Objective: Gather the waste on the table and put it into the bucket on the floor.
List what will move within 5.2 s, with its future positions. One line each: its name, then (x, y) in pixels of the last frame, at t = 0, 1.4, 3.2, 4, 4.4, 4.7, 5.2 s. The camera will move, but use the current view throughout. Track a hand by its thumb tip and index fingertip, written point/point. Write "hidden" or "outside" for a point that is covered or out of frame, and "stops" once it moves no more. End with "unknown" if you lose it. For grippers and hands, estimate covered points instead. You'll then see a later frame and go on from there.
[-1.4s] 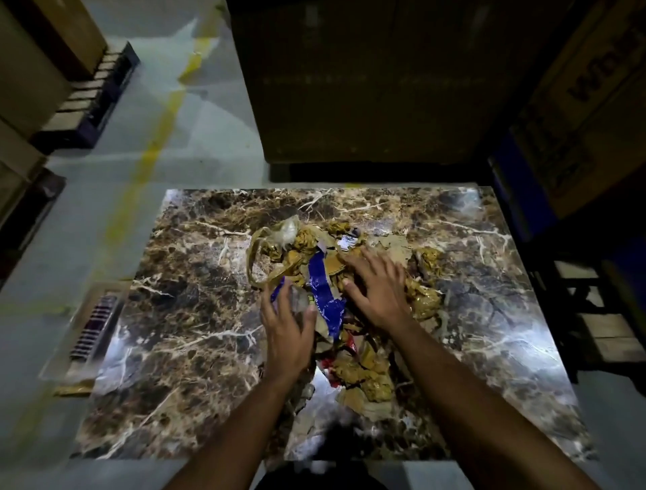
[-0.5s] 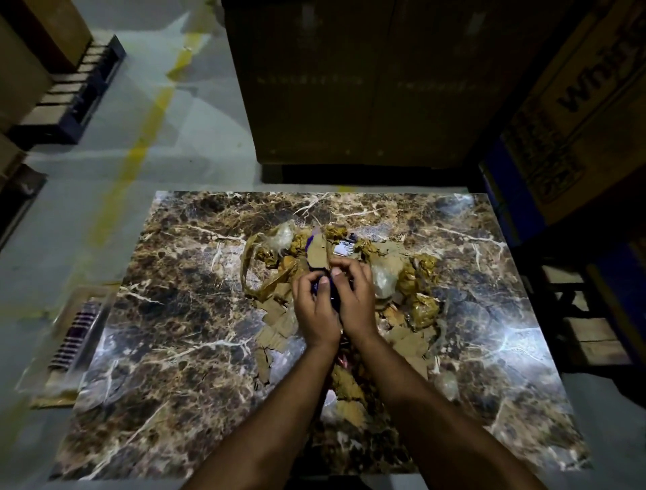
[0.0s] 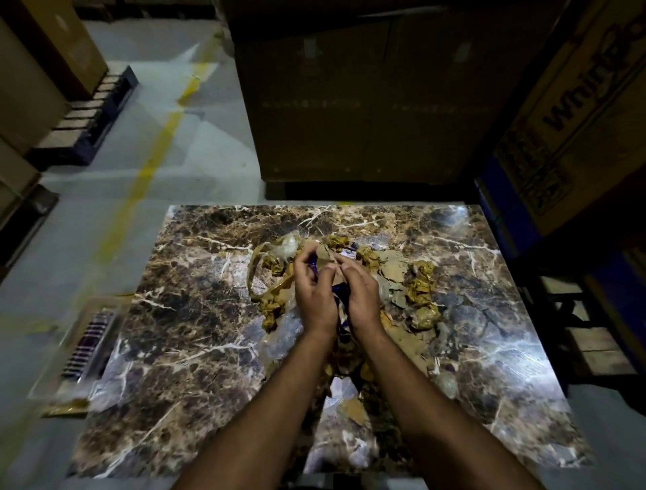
bundle of blue wrapper, brown tape and clear plastic: (331, 275) (343, 273) (424, 224) (434, 242) (376, 225) (416, 225) (334, 235)
left hand: (330, 264)/(321, 249) (351, 338)/(301, 254) (334, 283)/(329, 255) (269, 231)/(292, 243) (370, 298)/(362, 275) (290, 220)/(316, 242) (299, 206)/(344, 212)
right hand: (342, 266)/(333, 258) (345, 251)/(357, 245) (440, 203)/(432, 196) (454, 224)/(448, 223) (390, 198)/(373, 195) (437, 206)/(431, 203) (341, 246)/(351, 222)

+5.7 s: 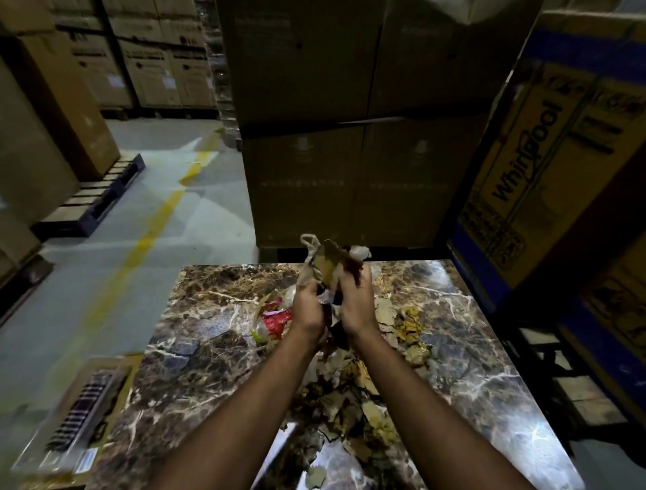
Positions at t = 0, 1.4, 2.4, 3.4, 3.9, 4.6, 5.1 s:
bundle of blue wrapper, brown tape and clear plastic: (332, 275) (313, 268) (323, 284) outside outside outside outside
left hand: (324, 277)/(336, 270) (297, 256)/(306, 248) (327, 288)/(327, 271) outside unknown
right hand: (338, 260)/(339, 259) (400, 307)/(392, 301) (332, 275)/(327, 264) outside outside outside outside

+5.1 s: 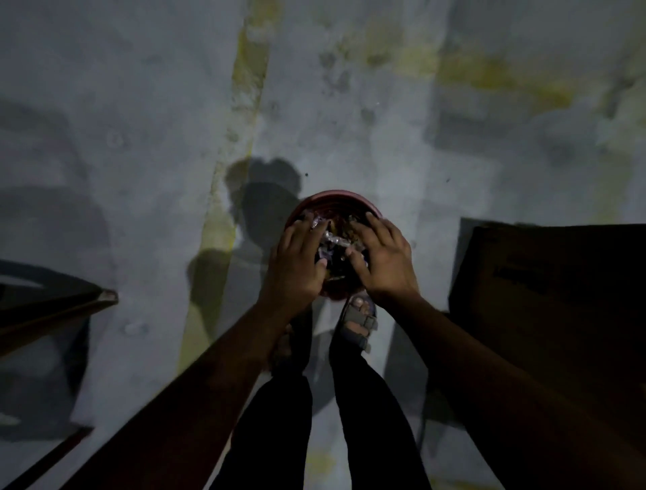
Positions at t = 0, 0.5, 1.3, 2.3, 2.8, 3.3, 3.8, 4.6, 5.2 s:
handful of cardboard scraps and crumpled tape: (343, 374) hidden hidden hidden hidden outside outside outside outside
left hand: (321, 262)/(321, 220) outside unknown
right hand: (351, 249)/(355, 224) outside unknown

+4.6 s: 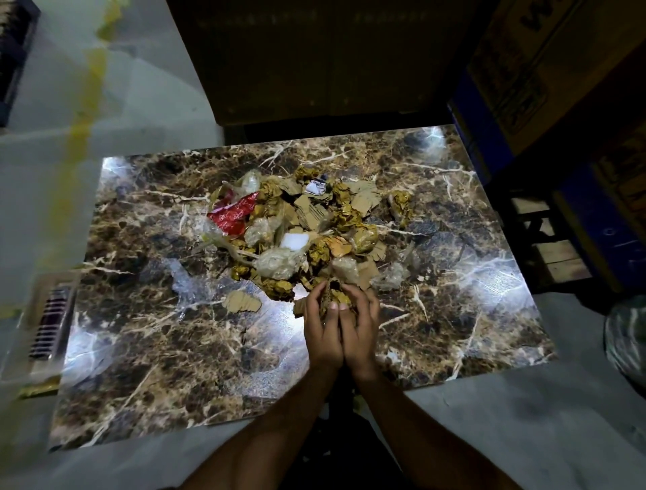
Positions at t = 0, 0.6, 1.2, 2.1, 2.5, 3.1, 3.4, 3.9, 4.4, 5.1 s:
handful of cardboard scraps and crumpled tape: (339, 301) (328, 301) (323, 273) (311, 258) (305, 259) (300, 255) (305, 255) (306, 258) (330, 268) (432, 314)
left hand: (332, 301)/(328, 281) (316, 275)/(317, 288) (323, 259)/(311, 255) (298, 234)/(307, 229) (288, 231)/(297, 227) (257, 219)/(293, 228) (280, 226)/(272, 215) (285, 235)/(297, 222) (292, 235)/(311, 231) (366, 382)/(374, 342)
right hand: (343, 301)/(342, 286) (325, 280)/(322, 299) (327, 253)/(348, 225) (322, 239)/(312, 223) (332, 222)/(297, 241) (316, 219)/(293, 221) (314, 225)/(303, 230) (311, 234)/(299, 231) (339, 246)/(350, 242) (423, 298)/(431, 294)

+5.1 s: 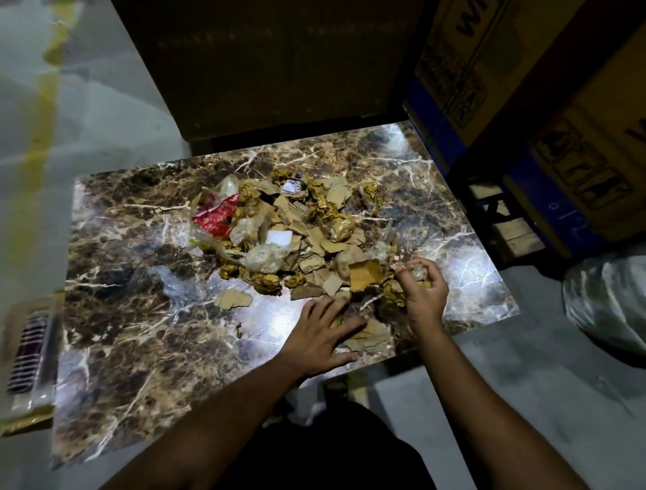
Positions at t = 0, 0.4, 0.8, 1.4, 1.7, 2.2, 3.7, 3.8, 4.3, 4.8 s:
handful of cardboard scraps and crumpled tape: (409, 283) (424, 280) (428, 276) (349, 247) (327, 228) (235, 259) outside outside outside outside
left hand: (359, 354)/(362, 318) (370, 351)/(359, 333) (354, 331)/(359, 322) (329, 235)/(335, 220) (302, 193)/(316, 193) (205, 250)/(215, 244) outside outside outside outside
right hand: (399, 270)/(406, 265) (414, 265)/(422, 259) (416, 261)/(425, 257) (353, 234)/(359, 227) (343, 205)/(329, 210) (228, 238)/(216, 237) outside outside outside outside

